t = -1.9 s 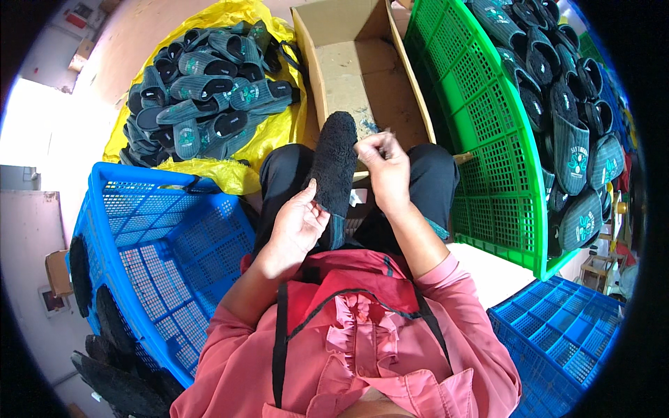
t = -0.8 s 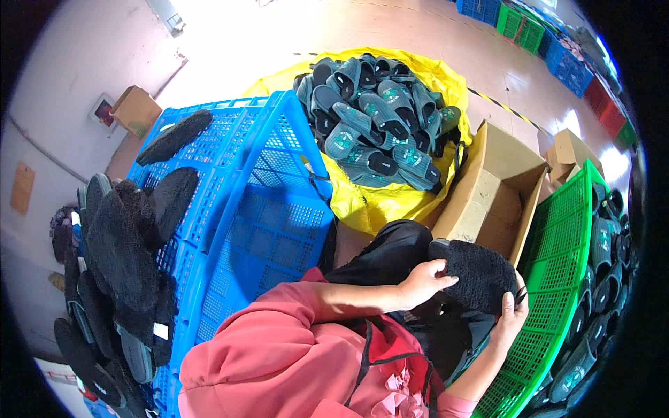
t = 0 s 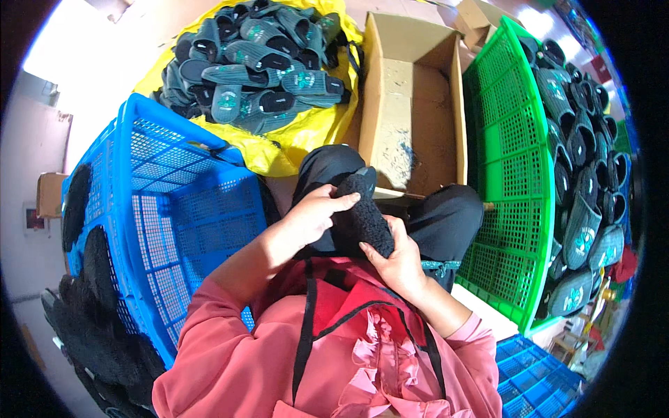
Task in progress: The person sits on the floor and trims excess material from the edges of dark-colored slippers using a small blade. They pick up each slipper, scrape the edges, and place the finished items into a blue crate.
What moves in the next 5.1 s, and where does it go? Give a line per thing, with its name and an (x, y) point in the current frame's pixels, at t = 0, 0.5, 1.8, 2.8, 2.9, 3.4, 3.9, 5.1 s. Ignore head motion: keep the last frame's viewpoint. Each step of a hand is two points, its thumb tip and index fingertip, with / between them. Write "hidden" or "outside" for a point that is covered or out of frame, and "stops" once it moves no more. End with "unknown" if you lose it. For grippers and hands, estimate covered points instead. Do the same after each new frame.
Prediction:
dark green slipper with black fleece lining: (366, 212) (351, 199) (348, 183) (339, 175) (336, 175) (335, 176) (347, 168) (332, 178)
small metal thread snips: hidden hidden (385, 158) (376, 173) (374, 173) (367, 171) hidden (369, 175)
left hand: (354, 196)/(356, 194) (336, 182)/(328, 181) (345, 214)/(326, 187) (320, 183)/(315, 166) (317, 185)/(312, 168) (310, 160)/(302, 159) (341, 156)/(330, 158) (336, 211)/(331, 183)
right hand: (362, 245)/(380, 218) (341, 220)/(358, 199) (358, 171)/(358, 158) (342, 171)/(356, 162) (341, 171)/(355, 162) (337, 173)/(352, 163) (336, 169)/(352, 157) (356, 182)/(360, 176)

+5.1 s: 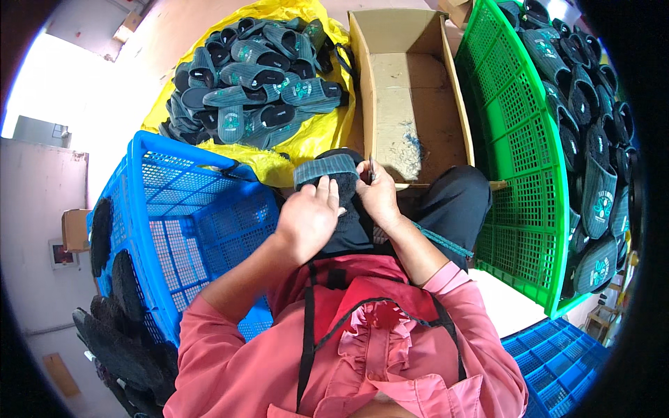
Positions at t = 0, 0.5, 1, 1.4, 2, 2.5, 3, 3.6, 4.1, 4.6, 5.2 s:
dark green slipper with black fleece lining: (332, 180) (331, 161) (341, 139) (333, 147) (342, 143) (331, 139) (338, 128) (330, 139) (346, 170) (355, 199) (375, 200)
small metal thread snips: (370, 171) (372, 160) (371, 154) (373, 157) (375, 144) (353, 140) (356, 151) (376, 188) (418, 165) (419, 173) hidden
left hand: (339, 211)/(330, 185) (341, 188)/(340, 166) (347, 156)/(344, 157) (341, 173)/(343, 160) (351, 164)/(348, 162) (340, 172)/(340, 162) (359, 129)/(359, 108) (351, 147)/(354, 120) (365, 182)/(372, 155) (378, 216)/(392, 193) (336, 238)/(323, 201)
right hand: (358, 181)/(361, 174) (360, 169)/(360, 163) (358, 167)/(353, 151) (357, 162)/(360, 156) (362, 146)/(363, 152) (347, 149)/(348, 148) (352, 159)/(351, 157) (357, 189)/(352, 186) (402, 163)/(390, 166) (403, 169)/(391, 162) (434, 163)/(412, 154)

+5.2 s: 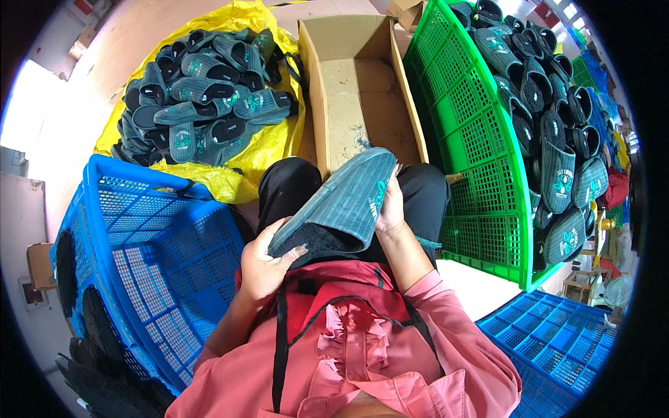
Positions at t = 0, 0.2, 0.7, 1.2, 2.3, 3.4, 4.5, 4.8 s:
inside-out black fleece slipper: (66, 274) (66, 274) (66, 274) (66, 274) (66, 274) (32, 149) (306, 232) (316, 233)
small metal thread snips: hidden hidden hidden (389, 171) (350, 194) (345, 191) (369, 208) (372, 209)
left hand: (304, 249)/(286, 214) (309, 247)/(294, 213) (303, 246)/(297, 216) (328, 239)/(323, 234) (246, 204)/(232, 182) (47, 151)/(36, 147) (305, 214)/(312, 194) (323, 210)/(321, 207)
right hand: (392, 165)/(369, 158) (393, 165)/(365, 160) (387, 163)/(367, 157) (382, 166)/(367, 161) (358, 180)/(354, 183) (350, 188)/(345, 183) (346, 222)/(344, 197) (348, 221)/(346, 197)

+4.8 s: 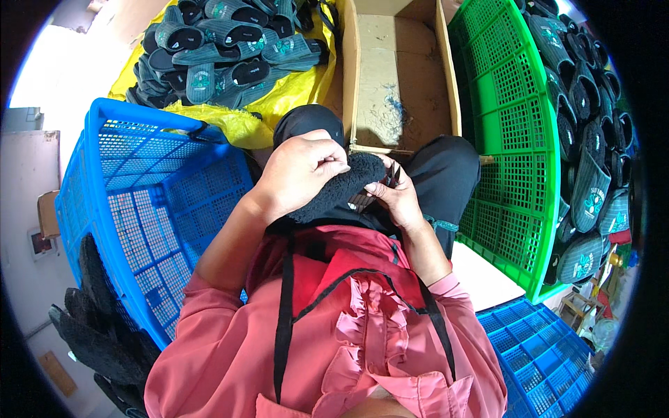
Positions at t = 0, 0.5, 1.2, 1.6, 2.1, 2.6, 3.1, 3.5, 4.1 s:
inside-out black fleece slipper: (329, 191) (335, 191) (341, 202) (341, 200) (341, 202) (334, 192) (332, 190) (331, 174) (345, 167)
small metal thread snips: (394, 175) (407, 168) (366, 171) (365, 170) (393, 182) (391, 182) (390, 180) (402, 167) (435, 146)
left hand: (340, 168)/(338, 164) (337, 155)/(335, 157) (354, 161)/(349, 159) (353, 163)/(350, 160) (351, 160)/(346, 159) (395, 83)/(404, 80) (407, 85)/(400, 81) (360, 138)/(367, 117) (331, 157)/(349, 172)
right hand: (366, 184)/(368, 157) (389, 173)/(384, 152) (368, 178)/(379, 171) (367, 176)/(377, 170) (372, 208)/(371, 171) (369, 202)/(366, 175) (369, 198)/(365, 172) (383, 176)/(380, 163) (424, 137)/(413, 132)

